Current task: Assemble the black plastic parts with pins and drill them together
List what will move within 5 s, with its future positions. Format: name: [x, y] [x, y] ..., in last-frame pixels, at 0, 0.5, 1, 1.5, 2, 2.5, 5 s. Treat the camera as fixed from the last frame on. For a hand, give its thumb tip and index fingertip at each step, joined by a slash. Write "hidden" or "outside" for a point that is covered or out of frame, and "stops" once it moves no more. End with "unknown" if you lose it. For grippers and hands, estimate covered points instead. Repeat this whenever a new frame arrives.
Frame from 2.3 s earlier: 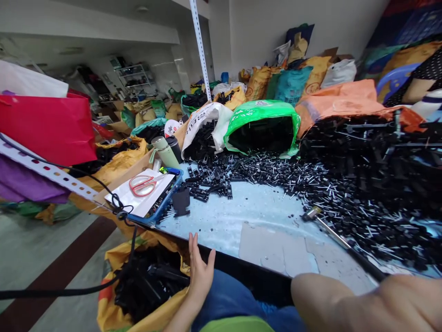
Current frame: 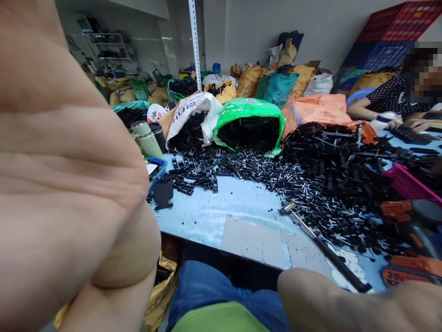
green sack of black parts: [249, 126] [249, 126] [249, 126] [249, 126] [249, 123] [249, 127] [261, 126]

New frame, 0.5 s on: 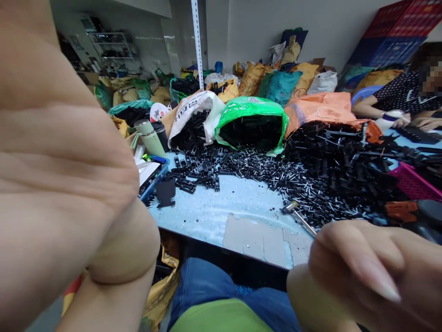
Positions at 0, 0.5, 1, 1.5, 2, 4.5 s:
green sack of black parts: [251, 125] [251, 125] [251, 125] [252, 121] [251, 125] [264, 124]

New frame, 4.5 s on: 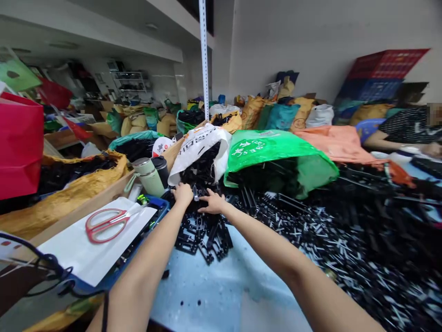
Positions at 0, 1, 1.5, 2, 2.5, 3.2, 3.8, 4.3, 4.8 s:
flat black plastic bar: hidden [306, 300] [309, 327] outside [304, 317] [288, 307] [302, 312] stops
short black plastic link: hidden [267, 282] [246, 285] [252, 292] [279, 302] [274, 294] stops
left hand: [195, 186]/[192, 187] [268, 292]/[269, 284] [253, 298]/[254, 287] [266, 305]/[262, 289] [289, 318]/[288, 292] [284, 289]/[283, 274] [300, 265]/[294, 247] [299, 269]/[297, 255] outside
right hand: [200, 211]/[202, 199] [313, 297]/[297, 285] [327, 326]/[294, 298] outside/[279, 320] outside/[294, 290] [295, 317]/[286, 283] outside outside/[290, 328] [306, 230]/[302, 221]

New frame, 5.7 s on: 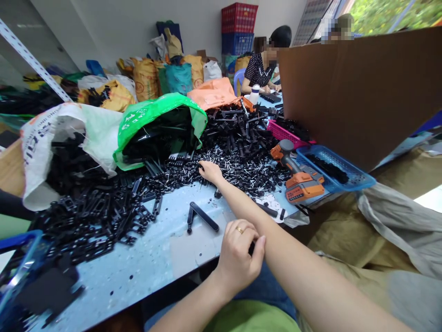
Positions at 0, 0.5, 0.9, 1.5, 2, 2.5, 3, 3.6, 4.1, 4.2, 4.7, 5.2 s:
hammer with black handle: [264, 207] [264, 207] [264, 207] [264, 207] [264, 207] [264, 207] [264, 207] [264, 207] [264, 207] [264, 207] [264, 207] [250, 203]
flat black plastic bar: [205, 217] [205, 217] [205, 217] [205, 217] [205, 217] [206, 218] [182, 232] [179, 234] [179, 238] [179, 238] [179, 240] [192, 237]
short black plastic link: [191, 219] [191, 219] [191, 219] [191, 219] [191, 219] hidden hidden [170, 251] hidden hidden hidden [182, 256]
forked black plastic arm: hidden hidden hidden hidden hidden hidden [219, 141] [209, 235] [209, 232] [208, 232] [206, 229] [211, 232]
left hand: [260, 236]/[262, 235] [262, 239]/[261, 228] [260, 239]/[260, 224] [261, 235]/[262, 221] [259, 236]/[264, 227] [207, 226]/[216, 218] [193, 230]/[195, 221] [199, 223]/[204, 217] [210, 245]/[199, 223] [208, 246]/[198, 223] [207, 241]/[198, 227] [197, 210]/[193, 200]
right hand: [200, 168]/[199, 162] [201, 168]/[199, 163] [200, 168]/[199, 163] [201, 168]/[199, 163] [201, 168]/[200, 163] [219, 145]/[220, 142] [220, 152]/[225, 151] [219, 238]/[220, 232] [210, 237]/[216, 230] [210, 237]/[215, 231] [209, 235]/[214, 229] [222, 215]/[225, 212]

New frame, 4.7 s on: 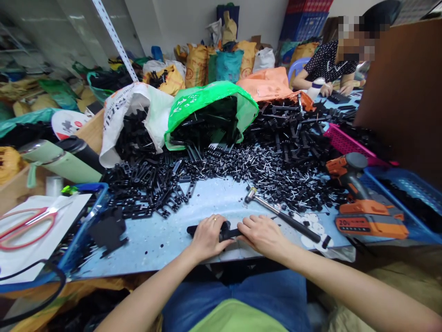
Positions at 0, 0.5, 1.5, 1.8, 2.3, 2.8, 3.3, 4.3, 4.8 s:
hammer with black handle: [282, 216] [287, 217] [314, 204] stops
flat black plastic bar: [207, 230] [219, 230] [215, 227] [216, 227] [217, 227] [215, 227] [225, 243] [212, 190] [212, 190]
forked black plastic arm: [242, 231] [247, 237] [247, 237] [247, 237] [247, 237] [249, 232] [242, 249] hidden hidden
small metal pin: hidden hidden hidden [251, 182] [233, 223] hidden hidden hidden hidden
left hand: [235, 241]/[228, 223] [229, 206]/[226, 195] [192, 215]/[193, 221] [194, 218]/[194, 225] [196, 222]/[196, 219] [234, 246]/[232, 222] [224, 237]/[220, 240] [193, 170]/[189, 166] [177, 170]/[172, 172]
right hand: [239, 236]/[244, 232] [254, 220]/[257, 217] [258, 176]/[256, 173] [255, 188]/[251, 184] [237, 224]/[235, 226] [239, 236]/[231, 227] [248, 243]/[256, 238] [227, 149]/[227, 150] [241, 226]/[235, 214]

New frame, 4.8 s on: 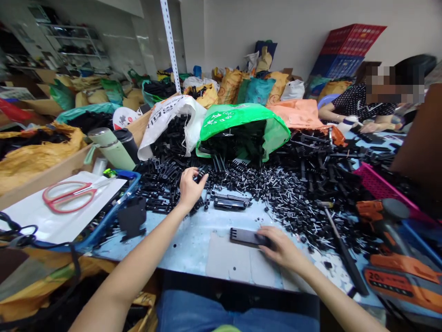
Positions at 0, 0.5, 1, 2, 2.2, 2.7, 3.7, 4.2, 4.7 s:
flat black plastic bar: [249, 238] [249, 232] [247, 225] [239, 236] [231, 237] [228, 240] [225, 238] [225, 239] [246, 239]
short black plastic link: [198, 178] [229, 221] [237, 219] [231, 258] [229, 262] hidden hidden hidden [233, 257]
forked black plastic arm: hidden hidden hidden [323, 178] [314, 206] [261, 257] [261, 252] [261, 247] [271, 250]
left hand: [206, 176]/[202, 176] [234, 222]/[233, 209] [239, 222]/[242, 208] [234, 236]/[243, 233] [240, 243]/[246, 234] [256, 260]/[250, 237] [254, 261]/[248, 236] [251, 255]/[247, 237] [269, 213]/[272, 212]
right hand: [259, 247]/[254, 232] [248, 221]/[241, 208] [246, 235]/[247, 212] [320, 189]/[319, 187] [306, 210]/[300, 205] [261, 262]/[265, 257] [261, 257]/[266, 255] [261, 250]/[266, 248] [276, 253]/[274, 242]

